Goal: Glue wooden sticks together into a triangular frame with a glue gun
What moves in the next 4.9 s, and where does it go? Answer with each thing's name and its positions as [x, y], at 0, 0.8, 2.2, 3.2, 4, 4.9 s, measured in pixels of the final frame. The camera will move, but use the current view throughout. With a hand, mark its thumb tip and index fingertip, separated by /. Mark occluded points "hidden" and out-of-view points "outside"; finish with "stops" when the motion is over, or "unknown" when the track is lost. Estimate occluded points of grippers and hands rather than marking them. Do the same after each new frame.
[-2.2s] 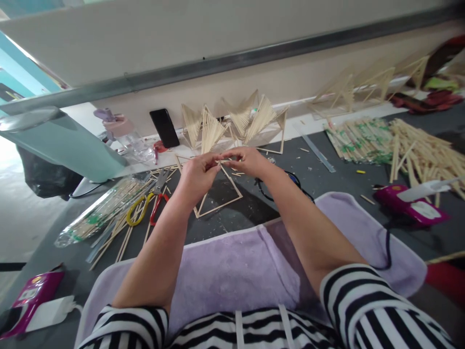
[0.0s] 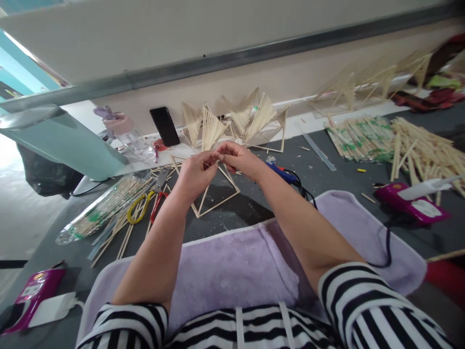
right hand: [214, 156]/[218, 156] [214, 161]/[218, 159] [213, 161]/[219, 161] [213, 162]/[213, 160] [211, 162]/[219, 157] [217, 167]/[215, 158]

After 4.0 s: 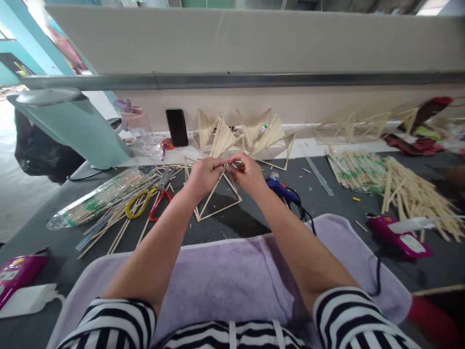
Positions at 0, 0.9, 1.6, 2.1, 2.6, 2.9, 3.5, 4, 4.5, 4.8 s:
triangular wooden stick frame: [217, 190] [220, 190] [220, 188] [214, 197] [212, 197] [211, 199] [212, 199] stops
left hand: [223, 168]/[230, 165] [223, 171]/[229, 163] [230, 204]/[231, 204] [212, 220]/[221, 218] [201, 214]/[207, 215] [198, 193]/[200, 191] [205, 189]/[209, 189] [205, 188]/[210, 188] [206, 189]/[211, 189] [208, 187]/[214, 182]
right hand: [223, 169]/[230, 165] [227, 174]/[226, 166] [225, 178]/[228, 175] [234, 189]/[229, 183] [220, 187]/[214, 180] [215, 188]/[208, 181] [218, 184]/[210, 181] [221, 179]/[217, 180] stops

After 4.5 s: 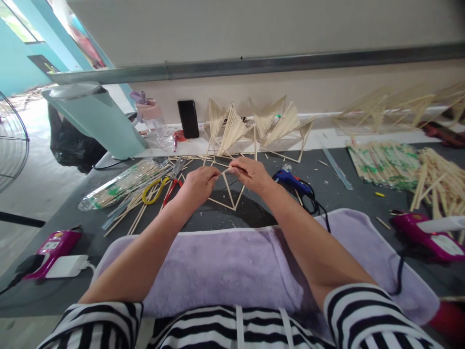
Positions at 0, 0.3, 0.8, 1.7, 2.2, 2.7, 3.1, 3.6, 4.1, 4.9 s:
left hand: [216, 177]/[220, 178] [218, 175]/[224, 171] [231, 172]/[231, 172] [233, 169]/[227, 167] [232, 168]/[226, 166] [231, 169]/[228, 167] [233, 170]/[229, 164] stops

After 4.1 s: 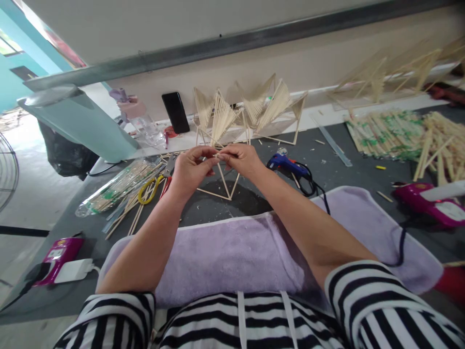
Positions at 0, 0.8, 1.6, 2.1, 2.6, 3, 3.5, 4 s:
triangular wooden stick frame: [219, 176] [220, 177] [220, 177] [218, 177] [217, 178] [212, 174] stops
left hand: [221, 159]/[218, 154] [221, 159]/[219, 154] [218, 160]/[221, 156] [217, 160]/[221, 156] [216, 160]/[221, 156] [209, 159]/[220, 157] stops
right hand: [215, 155]/[216, 159] [215, 157]/[217, 160] [217, 158]/[217, 162] [214, 157]/[213, 162] [213, 163]/[212, 161] [213, 163]/[214, 165] [215, 165]/[213, 164] [217, 167]/[213, 145]

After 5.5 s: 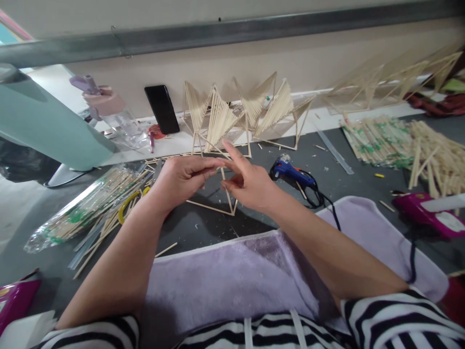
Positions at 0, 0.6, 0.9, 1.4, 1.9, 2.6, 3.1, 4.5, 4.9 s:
right hand: [226, 184]/[223, 138] [225, 184]/[222, 139] [225, 183]/[222, 139] [224, 183]/[223, 140] [225, 180]/[215, 157] [223, 181]/[215, 173] [223, 176]/[216, 177] [227, 177]/[231, 181] [214, 196]/[221, 194]

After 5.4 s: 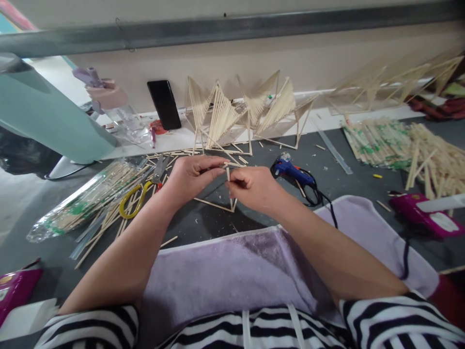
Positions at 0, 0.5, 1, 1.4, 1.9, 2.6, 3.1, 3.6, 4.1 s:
right hand: [229, 183]/[233, 193] [231, 182]/[231, 190] [229, 181]/[230, 188] [226, 181]/[228, 186] [227, 179]/[225, 183] [224, 178]/[215, 178] [223, 179]/[218, 177] [224, 175]/[216, 174] [225, 174]/[218, 172]

